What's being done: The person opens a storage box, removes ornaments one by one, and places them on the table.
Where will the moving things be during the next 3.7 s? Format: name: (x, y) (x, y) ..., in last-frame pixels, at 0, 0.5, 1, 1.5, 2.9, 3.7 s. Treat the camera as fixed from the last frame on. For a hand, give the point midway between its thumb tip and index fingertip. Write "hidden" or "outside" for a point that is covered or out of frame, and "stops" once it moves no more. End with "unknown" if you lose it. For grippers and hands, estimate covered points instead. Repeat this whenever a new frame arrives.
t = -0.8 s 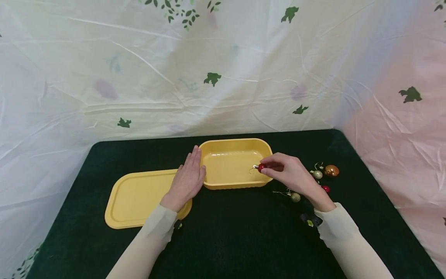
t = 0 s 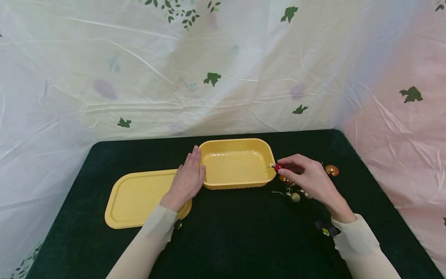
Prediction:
small red ball ornament: (278, 167) (296, 168) (312, 171) (325, 176) (336, 185) (336, 185)
right hand: (280, 167) (297, 167) (314, 169) (326, 174) (337, 183) (335, 184)

